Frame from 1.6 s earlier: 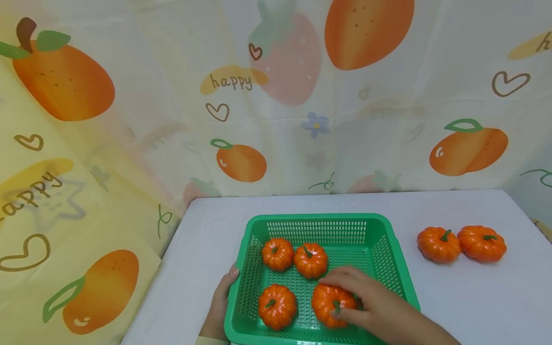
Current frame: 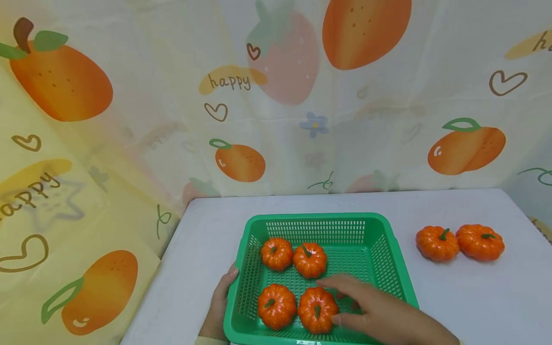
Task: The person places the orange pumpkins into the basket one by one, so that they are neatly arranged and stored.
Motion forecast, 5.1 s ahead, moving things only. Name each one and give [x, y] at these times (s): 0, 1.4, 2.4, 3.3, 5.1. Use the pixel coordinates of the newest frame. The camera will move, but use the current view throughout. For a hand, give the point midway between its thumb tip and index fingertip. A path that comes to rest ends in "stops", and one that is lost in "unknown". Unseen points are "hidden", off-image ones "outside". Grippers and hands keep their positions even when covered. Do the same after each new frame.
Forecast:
right hand: [317, 299] [357, 258] [406, 233] [444, 221] [493, 229]

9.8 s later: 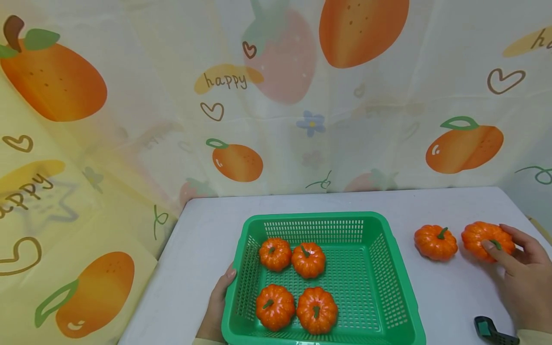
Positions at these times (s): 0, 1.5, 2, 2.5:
orange toy pumpkin: [487, 241] [469, 233] [459, 231] [449, 230]
right hand: [489, 232] [468, 224] [457, 221] [446, 219]

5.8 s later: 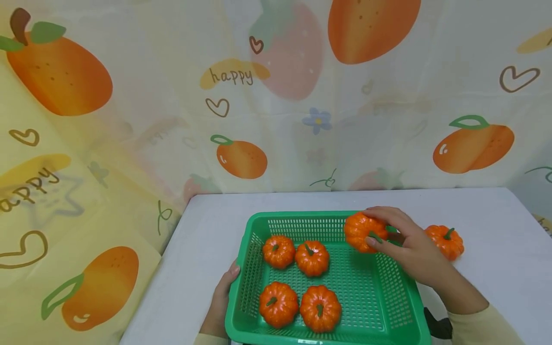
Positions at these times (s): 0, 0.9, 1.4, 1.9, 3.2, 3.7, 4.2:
orange toy pumpkin: [366, 233] [348, 234] [347, 242] [349, 253] stops
left hand: [239, 251] [239, 253] [240, 252] [377, 180] [237, 248] stops
right hand: [359, 224] [336, 225] [335, 231] [335, 244] [333, 238] [335, 231] [353, 218]

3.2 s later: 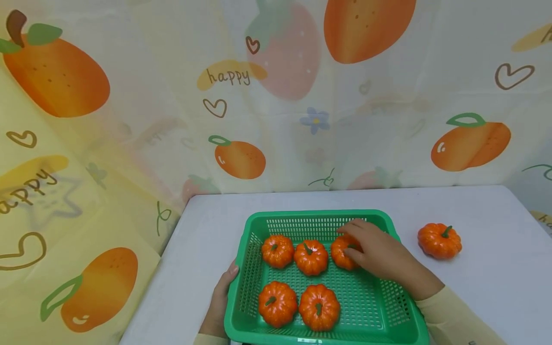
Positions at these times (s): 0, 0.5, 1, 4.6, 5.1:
right hand: [334, 240] [335, 234] [353, 220] [431, 222] [431, 222]

